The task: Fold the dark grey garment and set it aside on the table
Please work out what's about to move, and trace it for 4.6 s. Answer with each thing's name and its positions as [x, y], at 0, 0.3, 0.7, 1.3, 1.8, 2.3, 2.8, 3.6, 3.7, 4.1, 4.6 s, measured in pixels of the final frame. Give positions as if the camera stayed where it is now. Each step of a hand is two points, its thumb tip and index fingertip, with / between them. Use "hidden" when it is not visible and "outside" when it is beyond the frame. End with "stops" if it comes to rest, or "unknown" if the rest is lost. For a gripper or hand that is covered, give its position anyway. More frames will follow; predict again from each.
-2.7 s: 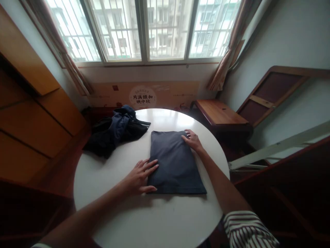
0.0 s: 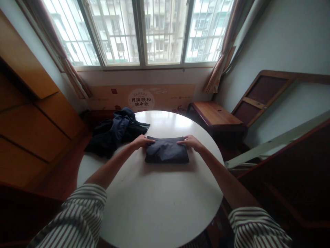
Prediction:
dark grey garment: [167, 151] [167, 150] [166, 139] [165, 159] [165, 159] [163, 159] [167, 159] [159, 163] [158, 158] [159, 159] [162, 163]
left hand: [156, 142]/[151, 141] [157, 139]/[155, 140] [152, 150]/[155, 148] [162, 150]/[162, 144] [149, 143]/[150, 140] [154, 147]/[152, 147] [156, 148]/[153, 146] [171, 154]/[173, 153] [176, 174]/[179, 163] [165, 172]/[174, 171] [153, 153]/[149, 144]
right hand: [176, 143]/[180, 142] [177, 140]/[180, 138] [189, 146]/[183, 144] [164, 150]/[164, 142] [170, 145]/[172, 138] [169, 153]/[172, 144] [167, 141]/[168, 138] [174, 160]/[176, 163] [175, 151]/[175, 153] [159, 141]/[164, 141] [163, 147]/[164, 141]

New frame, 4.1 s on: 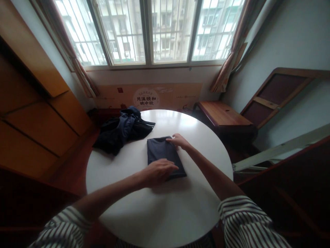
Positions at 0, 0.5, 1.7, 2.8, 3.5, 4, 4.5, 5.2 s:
dark grey garment: [164, 157] [168, 161] [205, 140] stops
black garment with white stripes: [115, 135] [115, 135] [115, 135] [115, 135] [115, 135] [115, 135] [117, 133] [123, 134]
left hand: [171, 171]/[180, 170] [159, 151]/[154, 142] [205, 160]/[206, 151] [129, 131]/[118, 125] [131, 132]/[128, 126] [131, 133]/[130, 128] [130, 132]/[130, 137] [133, 131]/[133, 132]
right hand: [164, 140]/[169, 140] [169, 145]/[170, 140] [187, 135]/[187, 128] [174, 147]/[173, 149] stops

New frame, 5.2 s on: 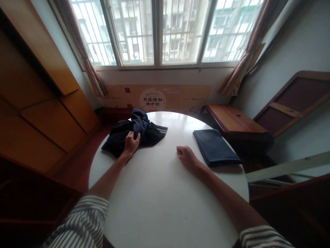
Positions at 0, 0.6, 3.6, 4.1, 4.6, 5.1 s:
black garment with white stripes: [128, 136] [137, 139] [179, 170] [175, 187] [167, 177] [179, 183]
navy blue garment: [139, 123] [140, 125] [137, 136] stops
left hand: [139, 133]/[139, 135] [148, 139]/[149, 139] [136, 133]/[138, 136] [149, 125]/[151, 129] [116, 116]/[115, 111] [167, 196]/[171, 189]
right hand: [181, 154]/[181, 156] [181, 154]/[181, 156] [197, 143]/[193, 147] [177, 174]/[175, 150] [188, 183]/[190, 158] [199, 160]/[195, 151]

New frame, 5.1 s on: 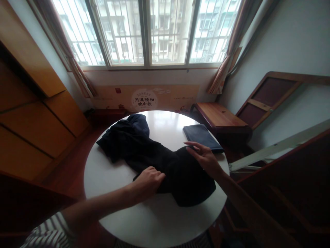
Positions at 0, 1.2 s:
black garment with white stripes: [170, 170] [153, 164]
left hand: [161, 185]/[165, 178] [132, 155]/[135, 154]
right hand: [187, 150]/[184, 143] [183, 159]/[179, 163]

